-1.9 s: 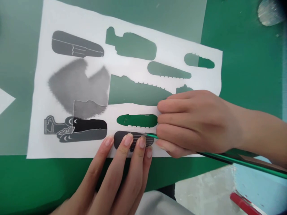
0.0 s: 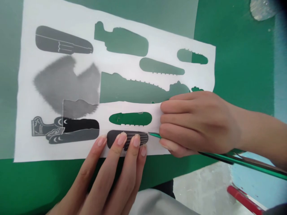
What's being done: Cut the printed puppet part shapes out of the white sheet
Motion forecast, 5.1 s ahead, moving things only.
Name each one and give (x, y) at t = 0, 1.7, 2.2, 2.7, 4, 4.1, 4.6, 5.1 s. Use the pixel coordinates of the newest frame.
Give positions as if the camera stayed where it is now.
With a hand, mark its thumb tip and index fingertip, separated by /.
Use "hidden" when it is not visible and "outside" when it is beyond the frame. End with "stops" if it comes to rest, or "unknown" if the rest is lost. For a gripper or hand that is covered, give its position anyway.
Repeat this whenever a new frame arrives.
left hand: (131, 190)/(139, 154) (136, 185)/(145, 153) (136, 190)/(141, 152) (141, 189)/(143, 150) (141, 187)/(147, 152) (141, 186)/(147, 151) (139, 185)/(146, 151) (140, 184)/(148, 152)

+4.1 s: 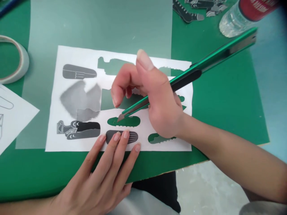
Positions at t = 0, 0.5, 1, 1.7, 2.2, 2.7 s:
green craft knife: (186, 78) hidden hidden (158, 125) (156, 146) (158, 145)
left hand: (135, 179)/(137, 147) (134, 179)/(137, 147) (134, 178)/(137, 147) (134, 178)/(135, 149) (135, 207)/(148, 183) (131, 192)/(149, 172)

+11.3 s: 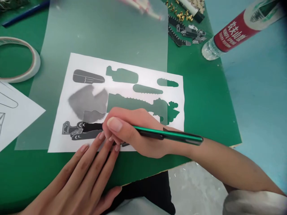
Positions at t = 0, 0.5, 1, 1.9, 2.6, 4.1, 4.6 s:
green craft knife: (156, 133) (159, 97) (168, 101) (154, 127) stops
left hand: (116, 183)/(116, 150) (115, 184)/(117, 153) (114, 184)/(116, 153) (120, 183)/(119, 145) (121, 183)/(114, 146) (99, 153)/(109, 146) (98, 151)/(124, 138)
right hand: (104, 118)/(119, 139) (126, 73)/(124, 109) (131, 78)/(131, 117) (125, 136)/(131, 116) (125, 138)/(130, 118) (124, 141)/(130, 118) (124, 141)/(131, 119)

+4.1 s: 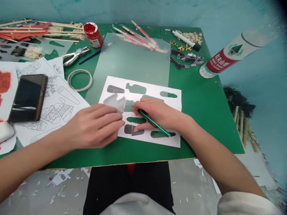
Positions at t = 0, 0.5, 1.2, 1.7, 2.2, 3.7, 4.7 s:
green craft knife: (152, 122) (153, 122) (155, 122) (172, 96) (173, 95) (149, 106) (149, 106)
left hand: (119, 133)/(125, 129) (116, 136)/(133, 129) (120, 139)/(137, 127) stops
right hand: (134, 131)/(138, 116) (134, 130)/(139, 117) (133, 127)/(139, 117) (168, 69)/(156, 97) (172, 68)/(163, 95) (139, 129)/(131, 97) (139, 129)/(137, 87)

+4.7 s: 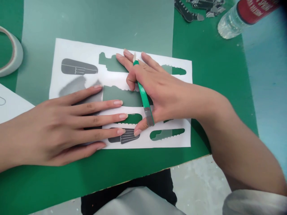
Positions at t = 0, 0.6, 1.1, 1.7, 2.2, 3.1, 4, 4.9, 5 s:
right hand: (131, 133)/(118, 58) (132, 131)/(108, 81) (132, 135)/(116, 90) (133, 137)/(121, 95) (134, 134)/(120, 102) (135, 132)/(116, 101) (134, 133)/(118, 101) (133, 124)/(118, 89) (133, 124)/(116, 88)

